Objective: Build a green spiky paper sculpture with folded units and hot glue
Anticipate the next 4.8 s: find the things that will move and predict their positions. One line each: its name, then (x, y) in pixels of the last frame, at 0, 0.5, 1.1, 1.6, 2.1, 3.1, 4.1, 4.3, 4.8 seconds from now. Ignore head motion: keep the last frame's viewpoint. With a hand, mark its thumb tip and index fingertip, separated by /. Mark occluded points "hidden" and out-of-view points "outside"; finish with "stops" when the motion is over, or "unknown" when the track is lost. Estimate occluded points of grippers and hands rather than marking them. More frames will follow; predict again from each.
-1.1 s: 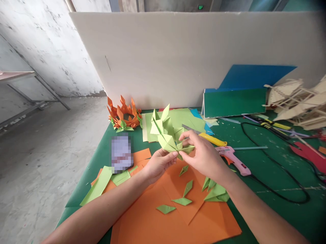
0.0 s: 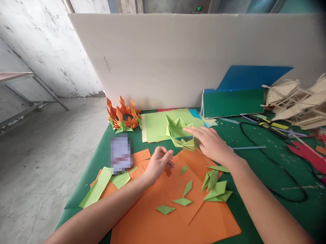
green spiky paper crown: (181, 134) (188, 135) stops
pink hot glue gun: (232, 159) (232, 159) (232, 159) (229, 157) (238, 143) (208, 148) stops
long green folded paper unit: (218, 168) (218, 168) (198, 166) (180, 159) (180, 158) (183, 162) (179, 157) (179, 156) (178, 153)
left hand: (176, 151)/(168, 156) (188, 165)/(178, 169) (191, 164)/(191, 164) (183, 159)/(182, 153) (179, 153)/(180, 155) (184, 156)/(181, 156) (178, 151)/(177, 151) (177, 150)/(176, 151) (176, 150)/(174, 152)

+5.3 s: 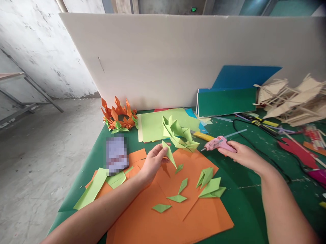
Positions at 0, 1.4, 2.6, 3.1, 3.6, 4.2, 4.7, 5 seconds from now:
green spiky paper crown: (179, 135) (179, 135) (167, 141) (165, 141) (162, 140) (159, 139) stops
long green folded paper unit: (169, 154) (178, 153) (186, 128) (178, 135) (175, 136) (173, 137) (175, 137) (176, 137)
left hand: (168, 147)/(171, 145) (164, 148)/(164, 148) (171, 154)/(168, 149) (169, 153)/(166, 150) (169, 151)/(166, 152) (166, 151)/(161, 154) (167, 150)/(163, 153) (167, 151)/(165, 151)

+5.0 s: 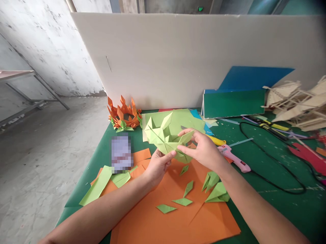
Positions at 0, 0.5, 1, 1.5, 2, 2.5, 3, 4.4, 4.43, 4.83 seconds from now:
green spiky paper crown: (169, 140) (169, 139) (170, 140) (170, 140) (170, 140) (171, 140) (173, 139) (184, 132) (186, 133) (183, 137)
long green folded paper unit: (185, 138) (186, 138) (185, 139) (185, 139) (185, 138) (185, 139) (179, 136) hidden hidden hidden
left hand: (176, 152)/(173, 152) (177, 152)/(172, 153) (174, 150)/(171, 148) (175, 150)/(172, 145) (174, 150)/(171, 146) (173, 150)/(171, 146) (171, 147)/(168, 147) (164, 141)/(159, 134) (164, 141)/(160, 134) (162, 155)/(166, 139)
right hand: (179, 147)/(180, 137) (179, 146)/(180, 138) (178, 145)/(180, 139) (178, 146)/(180, 135) (178, 146)/(181, 132) (179, 147)/(182, 131) (189, 163)/(181, 133) (184, 149)/(186, 145) (184, 149)/(184, 144) (182, 150)/(178, 139)

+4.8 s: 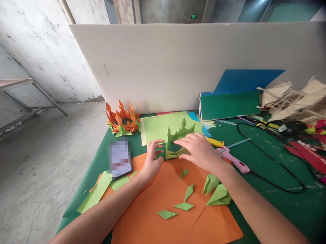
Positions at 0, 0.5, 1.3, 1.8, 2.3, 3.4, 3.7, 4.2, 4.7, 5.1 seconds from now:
pink hot glue gun: (231, 157) (231, 157) (225, 155) (223, 154) hidden (205, 151) (204, 151) (205, 151) (206, 151) (208, 150)
small green folded paper unit: (184, 174) (184, 174) (184, 174) hidden hidden (184, 169) (183, 168) (183, 167) (182, 165) (182, 163)
left hand: (161, 160)/(164, 144) (164, 153)/(169, 149) (167, 154)/(165, 144) (187, 183)/(192, 180) (183, 175)/(188, 177) (183, 161)/(177, 164) (182, 160)/(176, 164) (182, 160)/(176, 163) (180, 158)/(176, 162) (179, 157)/(175, 161)
right hand: (181, 154)/(176, 143) (194, 147)/(192, 149) (195, 145)/(188, 138) (228, 162)/(237, 160) unknown

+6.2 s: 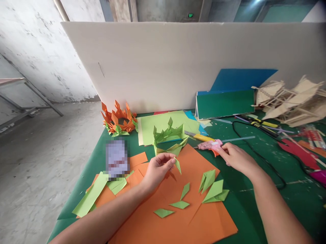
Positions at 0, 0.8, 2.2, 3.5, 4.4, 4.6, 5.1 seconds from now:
small green folded paper unit: (178, 165) (177, 153) (179, 145) (172, 148) (172, 148) hidden hidden
left hand: (177, 159)/(175, 159) (167, 152)/(169, 163) (167, 151)/(162, 144) (165, 151)/(160, 148) (165, 151)/(160, 147) (164, 152)/(162, 148) (161, 149)/(157, 147)
right hand: (216, 147)/(221, 152) (177, 146)/(180, 149) (179, 139)/(180, 141) (175, 144)/(175, 147) (173, 152)/(172, 141) (176, 150)/(172, 140) (180, 148)/(175, 138)

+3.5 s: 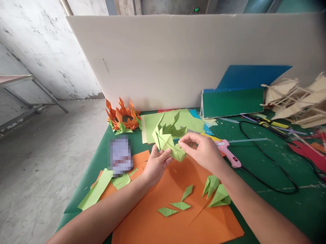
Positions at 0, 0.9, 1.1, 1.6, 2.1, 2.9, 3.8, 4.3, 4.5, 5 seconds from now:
green spiky paper crown: (171, 138) (174, 136) (176, 134) (171, 136) (174, 136) stops
pink hot glue gun: (226, 150) (226, 150) (226, 150) (226, 150) (226, 150) hidden (236, 136) (228, 139) (225, 140) (224, 138)
large green folded paper diamond: (219, 195) (219, 195) (219, 195) (219, 195) (219, 195) (219, 195) (200, 174) (191, 164) (188, 170) (201, 173)
left hand: (171, 149)/(166, 146) (171, 150)/(165, 146) (170, 150)/(167, 146) (166, 148)/(162, 145) (175, 157)/(168, 154) outside/(230, 217) (203, 178)/(208, 180) (192, 164)/(185, 167) (187, 168)/(181, 169) (198, 174)/(191, 176)
right hand: (182, 143)/(182, 146) (180, 150)/(178, 140) (182, 149)/(179, 138) (186, 147)/(181, 137) (188, 144)/(183, 130) unknown

